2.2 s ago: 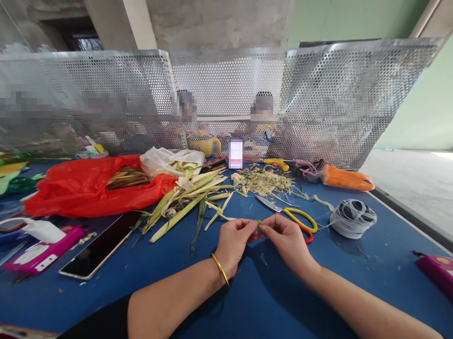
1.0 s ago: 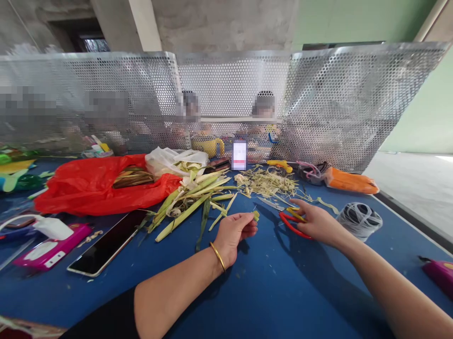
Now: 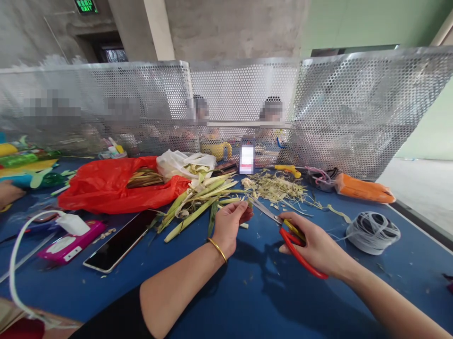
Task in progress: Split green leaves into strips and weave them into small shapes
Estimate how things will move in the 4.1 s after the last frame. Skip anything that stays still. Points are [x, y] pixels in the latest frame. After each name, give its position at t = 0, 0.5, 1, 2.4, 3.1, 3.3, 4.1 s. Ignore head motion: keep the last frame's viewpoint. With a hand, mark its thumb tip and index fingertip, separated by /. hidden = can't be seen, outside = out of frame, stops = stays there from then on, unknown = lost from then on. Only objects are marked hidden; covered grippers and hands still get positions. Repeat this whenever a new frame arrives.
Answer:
small folded green leaf piece: [249, 202] [251, 205] [251, 204] [275, 235] [280, 261] [278, 262] [269, 230]
thin length of grey thread: [336, 237] [336, 237] [336, 237] [336, 237] [321, 231] [317, 232] [293, 219]
left hand: [251, 202]/[249, 206] [253, 205]/[252, 209] [252, 204]/[251, 209] [276, 232]/[275, 237] [283, 266]/[280, 271] [278, 262]/[276, 270] [275, 230]/[272, 239]
right hand: [278, 245]/[277, 220] [276, 244]/[271, 228] [275, 245]/[272, 241] [275, 236]/[279, 245] [284, 263]/[283, 270] [284, 250]/[283, 257] [311, 213]/[307, 217]

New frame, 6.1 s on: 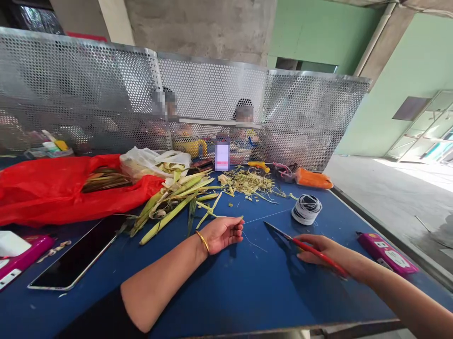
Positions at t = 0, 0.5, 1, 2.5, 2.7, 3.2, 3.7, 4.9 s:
scissors with red and yellow handles: [303, 246] [302, 244] [286, 250] stops
small folded green leaf piece: [241, 218] [242, 221] [250, 225] [256, 210] [257, 209] [253, 214] [254, 211] [249, 217]
crossed pale green leaf strips: [209, 210] [209, 210] [209, 210] [216, 207] [221, 198] [243, 208] [245, 208] [246, 216]
thin length of grey thread: [256, 221] [254, 224] [255, 247] [240, 230] [241, 230] [249, 238] stops
left hand: [241, 219]/[243, 223] [243, 221]/[244, 227] [252, 225]/[250, 231] [215, 212]/[210, 215] [221, 202]/[220, 205] [246, 217]/[243, 215] [238, 199]/[238, 205] [247, 216]/[251, 216]
right hand: [295, 255]/[291, 247] [291, 230]/[296, 248] [291, 246]/[290, 242] [258, 206]/[258, 213] [258, 203]/[258, 211] [253, 207]/[253, 212] [256, 207]/[255, 212] [250, 212]/[252, 219]

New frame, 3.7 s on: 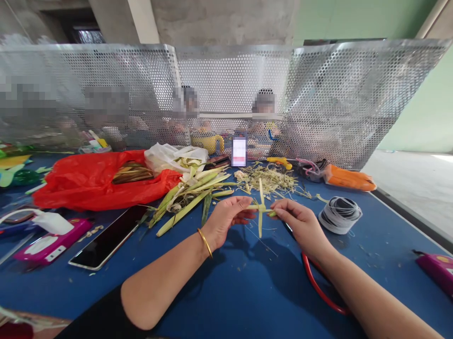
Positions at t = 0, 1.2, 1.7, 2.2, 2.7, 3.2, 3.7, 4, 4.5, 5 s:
small folded green leaf piece: [273, 214] [266, 219] [266, 223] [256, 213] [265, 237] [266, 234] [267, 220] stops
crossed pale green leaf strips: [261, 208] [263, 217] [264, 219] [256, 213] [262, 231] [264, 229] [265, 220] [265, 220] [268, 225] [264, 223]
thin length of grey thread: [265, 245] [268, 246] [269, 248] [265, 246] [271, 251] [264, 247] hidden hidden hidden [256, 246]
left hand: [254, 199]/[254, 204] [264, 218]/[269, 219] [270, 223]/[270, 223] [255, 210]/[255, 214] [272, 237]/[268, 245] [267, 226]/[268, 234] [278, 228]/[272, 222] [275, 226]/[269, 218] [275, 228]/[270, 219] [268, 220]/[262, 218]
right hand: [274, 208]/[274, 214] [268, 214]/[269, 221] [266, 217]/[270, 225] [273, 221]/[261, 215] [264, 227]/[267, 233] [266, 220]/[269, 224] [270, 215]/[272, 220] [270, 214]/[272, 220] [270, 217]/[274, 223] [268, 217]/[270, 221]

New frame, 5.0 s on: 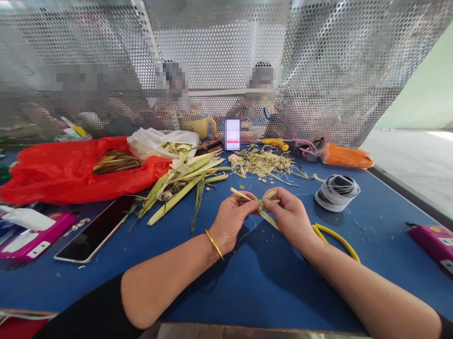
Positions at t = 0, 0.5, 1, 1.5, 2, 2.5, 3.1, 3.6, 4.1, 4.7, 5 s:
crossed pale green leaf strips: [259, 206] [256, 212] [257, 214] [258, 209] [253, 212] [251, 210] [257, 210] [255, 212] [254, 213] stops
left hand: [264, 203]/[257, 201] [260, 208]/[257, 205] [262, 207]/[260, 213] [260, 209]/[264, 211] [258, 204]/[259, 212] [257, 206]/[258, 212] [264, 204]/[261, 211] [260, 206]/[260, 211] stops
right hand: [264, 199]/[266, 203] [262, 208]/[259, 212] [266, 207]/[261, 213] [262, 208]/[263, 214] [265, 205]/[258, 209] [264, 205]/[256, 204] [268, 202]/[264, 207] [264, 204]/[259, 205] [262, 209]/[249, 204] [261, 209]/[249, 204] [261, 211]/[250, 207]

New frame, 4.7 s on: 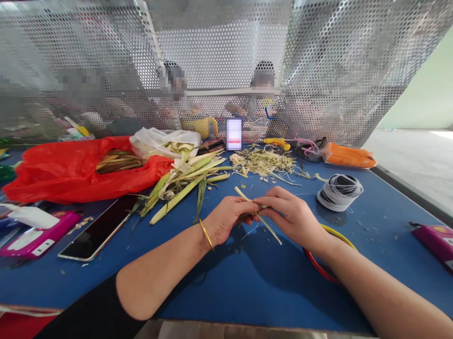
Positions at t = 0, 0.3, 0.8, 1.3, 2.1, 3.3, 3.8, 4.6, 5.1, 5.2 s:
crossed pale green leaf strips: [258, 214] [259, 215] [259, 209] [254, 211] [254, 205] [243, 198] [248, 204] [244, 200] [254, 217] [257, 224]
thin length of grey thread: [250, 232] [250, 232] [249, 232] [248, 233] hidden [266, 178] [272, 183] [254, 203] [256, 207] [260, 209]
left hand: [261, 209]/[262, 213] [261, 209]/[262, 213] [263, 210]/[266, 215] [260, 205]/[259, 212] [257, 203]/[259, 210] [245, 192]/[251, 192] [248, 200]/[250, 204] [246, 194]/[249, 201] [260, 214]/[257, 223] [266, 222]/[264, 230]
right hand: [263, 208]/[251, 203] [263, 210]/[252, 206] [264, 206]/[269, 216] [264, 206]/[259, 207] [267, 199]/[264, 202] [268, 174]/[274, 183] [277, 170]/[283, 178] [254, 204]/[258, 212] [261, 199]/[260, 209] [259, 200]/[263, 209]

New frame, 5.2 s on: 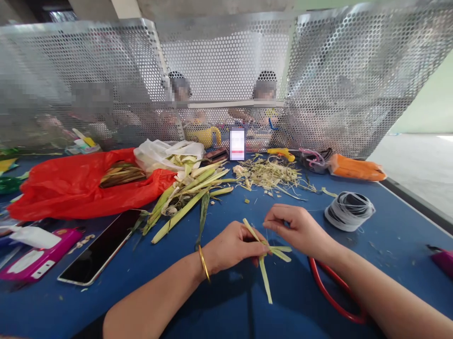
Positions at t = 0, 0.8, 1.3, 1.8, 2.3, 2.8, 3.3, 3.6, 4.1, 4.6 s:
crossed pale green leaf strips: [263, 250] [263, 247] [252, 222] [257, 240] [248, 222] [252, 222] [259, 230] [252, 229] [249, 219] [255, 226]
thin length of grey thread: [266, 234] [263, 234] [257, 227] [255, 227] [254, 228] [257, 229] [303, 213] [300, 214] [256, 229] [302, 214]
left hand: [273, 249]/[270, 258] [264, 246]/[267, 258] [253, 219]/[254, 219] [257, 244]/[261, 246] [247, 222]/[245, 220] [252, 221]/[247, 220] [261, 233]/[255, 229] [248, 229]/[249, 229] [248, 219]/[243, 217] [257, 227]/[250, 224]
right hand: [265, 223]/[269, 233] [267, 225]/[265, 235] [255, 230]/[263, 244] [265, 230]/[268, 242] [258, 232]/[264, 246] [256, 229]/[265, 242] [260, 225]/[266, 235] [261, 234]/[261, 245] [255, 232]/[265, 246] [259, 227]/[265, 238]

